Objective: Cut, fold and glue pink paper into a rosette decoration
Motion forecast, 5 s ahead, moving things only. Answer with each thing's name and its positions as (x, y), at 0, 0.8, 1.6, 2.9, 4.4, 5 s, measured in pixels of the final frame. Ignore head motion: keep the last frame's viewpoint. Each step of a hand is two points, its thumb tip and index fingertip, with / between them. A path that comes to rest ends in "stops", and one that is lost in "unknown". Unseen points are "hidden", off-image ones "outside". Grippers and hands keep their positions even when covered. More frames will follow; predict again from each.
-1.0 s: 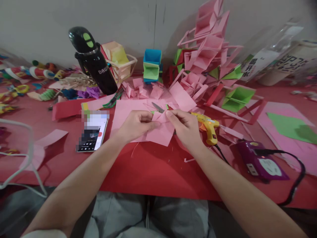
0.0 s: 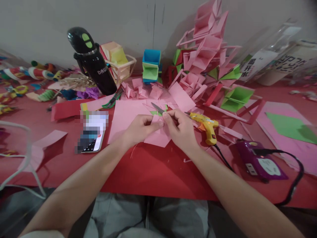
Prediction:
folded pink paper piece: (158, 132) (159, 130) (159, 130) (160, 128) (156, 120) (156, 125)
left hand: (165, 124)/(148, 128) (159, 114)/(145, 126) (160, 118)/(157, 118) (159, 118)/(156, 122) (156, 117)/(141, 123) (161, 119)/(141, 125)
right hand: (165, 115)/(165, 121) (168, 113)/(168, 119) (167, 113)/(167, 119) (165, 112)/(175, 125) (165, 115)/(167, 124) (162, 118)/(170, 127)

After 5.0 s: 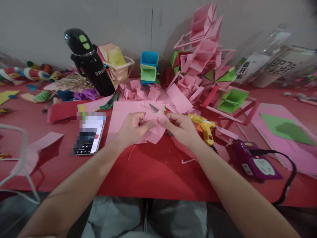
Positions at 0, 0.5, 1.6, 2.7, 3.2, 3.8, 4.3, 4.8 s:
folded pink paper piece: (154, 126) (154, 129) (157, 130) (161, 124) (159, 126) (155, 119) (158, 122) (159, 124)
left hand: (159, 120)/(139, 126) (158, 119)/(138, 126) (160, 123)/(140, 126) (159, 122)/(154, 121) (158, 120)/(151, 126) (151, 114)/(149, 110) (154, 124)/(154, 114) (159, 125)/(157, 123)
right hand: (160, 119)/(168, 129) (162, 117)/(169, 128) (161, 117)/(166, 127) (161, 118)/(166, 123) (158, 119)/(165, 123) (166, 115)/(165, 111) (162, 118)/(164, 110) (165, 115)/(167, 116)

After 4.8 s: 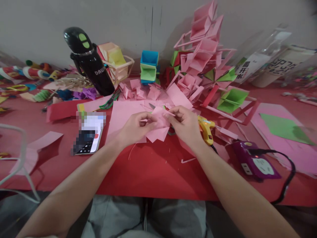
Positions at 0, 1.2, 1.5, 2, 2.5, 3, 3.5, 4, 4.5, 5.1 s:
folded pink paper piece: (159, 124) (158, 120) (156, 112) (158, 118) (156, 113) (155, 116) (156, 119) (155, 121) (156, 123) (155, 124)
left hand: (159, 124)/(157, 123) (151, 124)/(150, 113) (154, 120)/(147, 107) (153, 123)/(152, 110) (153, 117)/(153, 110) (149, 117)/(151, 114) (149, 120)/(153, 112) (148, 122)/(153, 116) (152, 122)/(153, 116) (150, 125)/(156, 118)
right hand: (164, 114)/(167, 116) (161, 118)/(163, 112) (163, 120)/(166, 117) (172, 115)/(166, 117) (156, 125)/(151, 115) (161, 126)/(151, 116) (155, 129)/(154, 113) (164, 132)/(160, 128) (166, 130)/(161, 128) (158, 128)/(156, 127)

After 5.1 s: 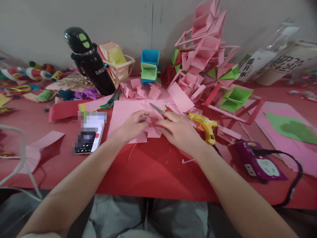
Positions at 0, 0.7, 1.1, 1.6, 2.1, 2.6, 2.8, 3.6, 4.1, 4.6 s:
folded pink paper piece: (155, 124) (160, 120) (160, 117) (161, 118) (161, 119) stops
right hand: (159, 128)/(156, 127) (160, 120)/(162, 122) (158, 124)/(158, 123) (159, 122)/(158, 122) (159, 121)/(157, 120) (158, 123)/(155, 121) (158, 123)/(155, 121) (158, 123)/(157, 123) stops

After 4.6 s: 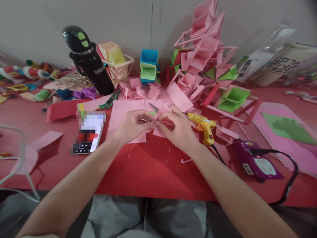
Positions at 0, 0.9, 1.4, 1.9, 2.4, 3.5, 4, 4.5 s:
folded pink paper piece: (160, 121) (160, 120) (161, 119) (161, 119) (160, 115) (170, 117) stops
left hand: (156, 125)/(155, 122) (157, 125)/(155, 120) (158, 122)/(155, 119) (158, 125)/(155, 120) (154, 122)/(150, 117) (155, 125)/(161, 126) (153, 125)/(160, 125) (154, 127)/(163, 126)
right hand: (157, 122)/(159, 123) (158, 122)/(159, 122) (159, 122)/(158, 123) (159, 122)/(159, 123) (159, 118)/(168, 98) (167, 120)/(162, 116) (169, 121)/(162, 118) (166, 120)/(162, 119)

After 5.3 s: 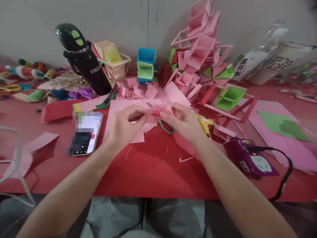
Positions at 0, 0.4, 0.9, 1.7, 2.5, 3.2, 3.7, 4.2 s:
left hand: (147, 116)/(149, 114) (148, 116)/(143, 112) (148, 116)/(143, 112) (150, 117)/(145, 113) (151, 118)/(147, 113) (153, 119)/(148, 114) (158, 119)/(153, 113) (157, 120)/(153, 114)
right hand: (161, 116)/(160, 111) (162, 113)/(163, 108) (161, 113)/(161, 110) (165, 108)/(165, 116) (166, 106)/(174, 121) (168, 106)/(173, 120) (162, 109)/(170, 124) (162, 109)/(171, 124)

